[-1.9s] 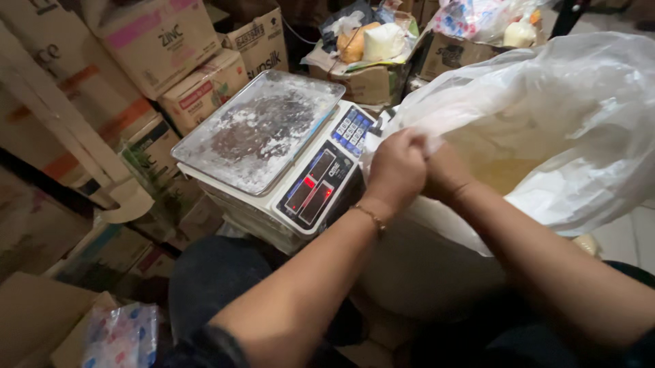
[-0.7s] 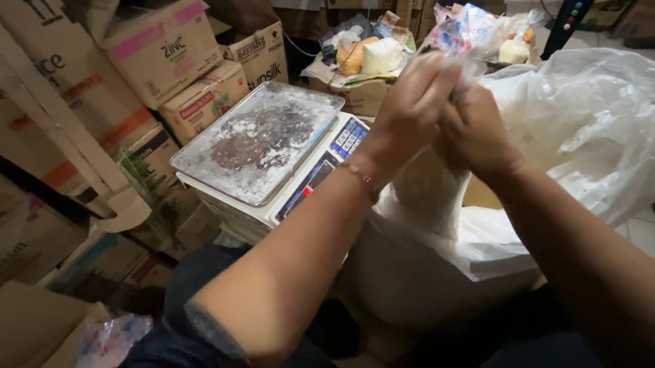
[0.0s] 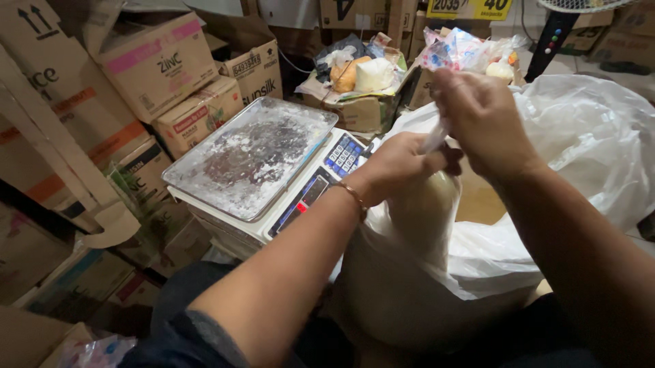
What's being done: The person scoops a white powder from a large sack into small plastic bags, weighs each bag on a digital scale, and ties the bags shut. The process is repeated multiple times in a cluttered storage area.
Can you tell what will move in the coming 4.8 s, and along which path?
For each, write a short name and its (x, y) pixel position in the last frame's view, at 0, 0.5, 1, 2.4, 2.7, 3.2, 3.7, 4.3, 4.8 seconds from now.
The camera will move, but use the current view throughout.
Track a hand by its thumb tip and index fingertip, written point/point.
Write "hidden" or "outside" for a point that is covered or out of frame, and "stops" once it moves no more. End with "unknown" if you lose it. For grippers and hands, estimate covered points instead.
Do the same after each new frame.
small clear plastic bag of powder: (423, 213) (429, 209) (421, 211) (419, 199) (419, 214) (418, 217) (418, 214) (413, 218) (414, 218)
left hand: (449, 159)/(450, 169) (443, 145)/(444, 162) (439, 172)/(428, 167) (424, 137)/(424, 134) (424, 151)/(425, 148) (429, 148)/(430, 146) (433, 150)/(426, 136) (422, 153)/(420, 138) (419, 146)/(409, 133)
right hand: (441, 78)/(437, 108) (447, 153)/(437, 111) (471, 156)/(474, 175) (433, 140)/(438, 137) (434, 148)/(444, 148) (430, 153)/(442, 146) (437, 153)/(440, 149) (431, 156)/(435, 154) (424, 157)/(435, 155)

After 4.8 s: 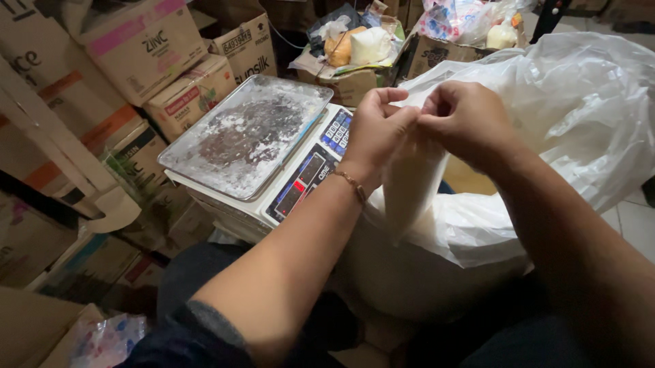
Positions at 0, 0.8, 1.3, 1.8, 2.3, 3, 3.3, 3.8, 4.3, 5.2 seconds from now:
small clear plastic bag of powder: (412, 184) (414, 181) (422, 177) (418, 182) (408, 172) outside outside hidden hidden hidden
left hand: (416, 109)/(405, 96) (423, 122)/(427, 122) (441, 123)/(432, 108) (439, 124)/(424, 113) (411, 157)/(397, 140) (561, 168)/(542, 120) (490, 253)/(498, 189) (483, 252)/(495, 196) (489, 250)/(496, 192) (291, 181)/(285, 179)
right hand: (421, 119)/(432, 117) (431, 103)/(429, 121) (448, 101)/(447, 114) (447, 97)/(448, 112) (432, 117)/(435, 108) outside outside (572, 228)/(577, 235) (586, 203)/(592, 201) (311, 156)/(300, 129)

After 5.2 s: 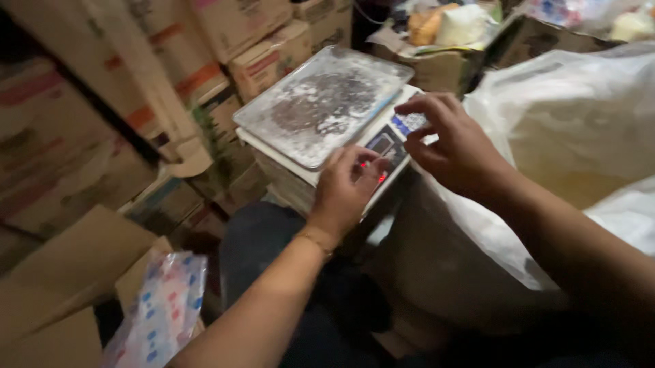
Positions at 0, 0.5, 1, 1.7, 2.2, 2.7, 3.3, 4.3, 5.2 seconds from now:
pack of plastic bags with red and blue print: (162, 312) (162, 312) (162, 338) (248, 285) (297, 266) (302, 264) (300, 268) (258, 273) (258, 273)
small clear plastic bag of powder: hidden hidden hidden hidden hidden hidden (302, 313) (404, 215) (478, 227)
left hand: (380, 163)/(373, 160) (163, 254)/(155, 244) (146, 317)/(130, 311) (242, 235)/(244, 230) (301, 219)/(299, 218) (305, 215)/(303, 215) (297, 220)/(298, 217) (426, 174)/(409, 188) (461, 212)/(479, 199)
right hand: (410, 142)/(404, 111) (312, 184)/(298, 162) (290, 205)/(275, 186) (306, 215)/(299, 214) (365, 226)/(360, 221) (382, 240)/(379, 238) (349, 282)/(347, 286) (421, 200)/(432, 209) (482, 204)/(476, 186)

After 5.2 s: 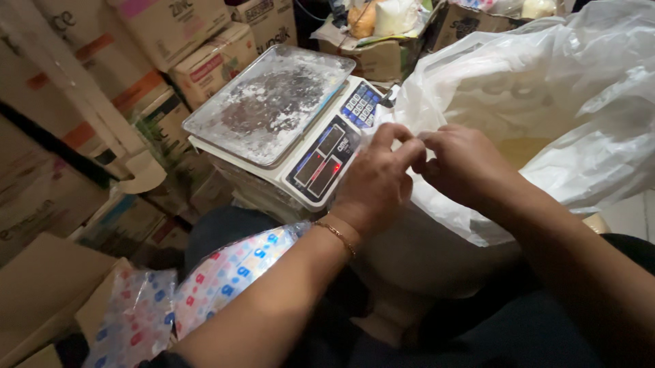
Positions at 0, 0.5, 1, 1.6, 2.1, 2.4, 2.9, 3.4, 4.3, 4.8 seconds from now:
small clear plastic bag of powder: (422, 189) (424, 187) (398, 181) (387, 173) (395, 174) (396, 175) (398, 168) (378, 107) (401, 56) (464, 106)
clear plastic scoop container: hidden hidden hidden hidden hidden hidden (489, 147) (488, 150) (506, 127) (521, 107)
left hand: (403, 177)/(416, 162) (410, 160)/(420, 158) (375, 151)/(392, 148) (362, 149)/(379, 147) (370, 149)/(387, 147) (370, 150)/(387, 146) (372, 140)/(390, 132) (346, 104)/(364, 78) (368, 50)/(384, 27) (453, 67)/(465, 61)
right hand: (425, 168)/(417, 153) (462, 155)/(449, 153) (475, 129)/(488, 119) (438, 116)/(467, 110) (429, 133)/(456, 109) (449, 146)/(451, 118) (483, 144)/(495, 110) (486, 126)/(503, 124) (430, 147)/(428, 148) (521, 125)/(518, 121)

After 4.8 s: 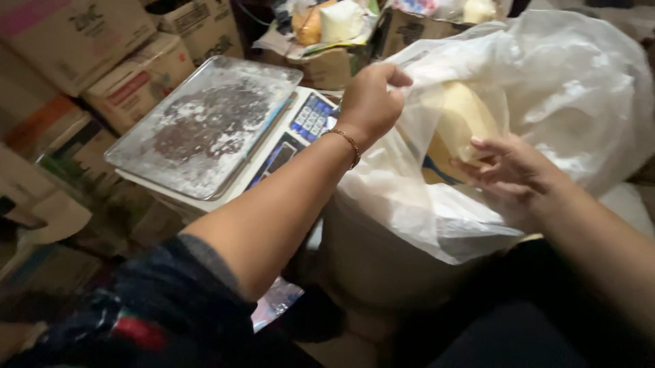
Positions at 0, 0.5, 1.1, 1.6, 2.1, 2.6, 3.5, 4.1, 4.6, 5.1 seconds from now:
small clear plastic bag of powder: (411, 128) (427, 147) (419, 156) (417, 156) (398, 150) (404, 141) (463, 80) (459, 89) (467, 148) (491, 170)
clear plastic scoop container: (469, 125) (506, 107) (494, 95) (484, 74) (458, 125) (434, 168) stops
left hand: (395, 88)/(407, 81) (426, 114)/(426, 117) (434, 118)/(428, 122) (428, 118)/(424, 123) (396, 127)/(399, 123) (426, 93)/(430, 87) (416, 110)/(449, 122) (427, 66)/(440, 68) (464, 83)/(483, 103) (456, 114)/(472, 126)
right hand: (471, 141)/(468, 134) (532, 127)/(567, 77) (524, 96)/(544, 44) (508, 84)/(521, 14) (468, 146)/(482, 99) (446, 120)/(440, 104) outside/(512, 16) outside/(506, 28) (464, 49)/(461, 60) (448, 109)/(451, 134)

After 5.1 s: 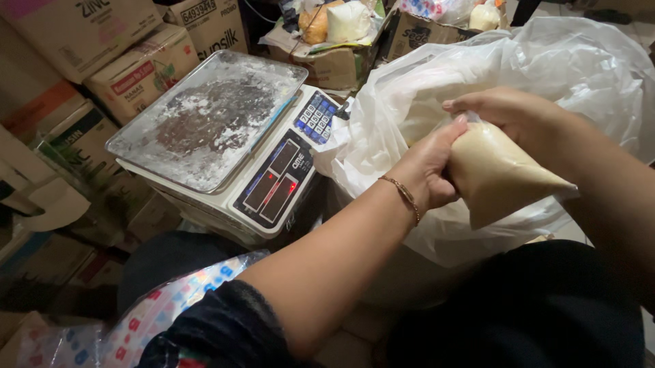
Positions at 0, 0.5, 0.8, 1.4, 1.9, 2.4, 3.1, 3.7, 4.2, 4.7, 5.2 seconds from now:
small clear plastic bag of powder: (496, 172) (498, 164) (510, 124) (262, 68) (198, 102) (212, 113) (209, 124) stops
blue plastic spoon: (449, 177) (449, 177) (449, 177) (449, 177) (449, 177) (449, 177) (449, 177) (449, 177) (422, 168) (425, 136) (442, 141)
left hand: (465, 115)/(479, 127) (508, 127)/(517, 130) (519, 183)/(523, 123) (220, 104)/(242, 93) (177, 114)/(157, 93) (198, 142)/(176, 99) (292, 145)/(271, 93) (418, 231)/(429, 194) (402, 227)/(409, 200) (393, 210)/(401, 184) (401, 215)/(411, 185)
right hand: (459, 109)/(459, 134) (536, 53)/(534, 72) outside/(563, 34) outside (207, 55)/(213, 79) (215, 77)/(225, 98) (367, 62)/(366, 65) (456, 165)/(454, 169) (442, 172)/(441, 171) (456, 163)/(457, 159) (462, 147)/(463, 151)

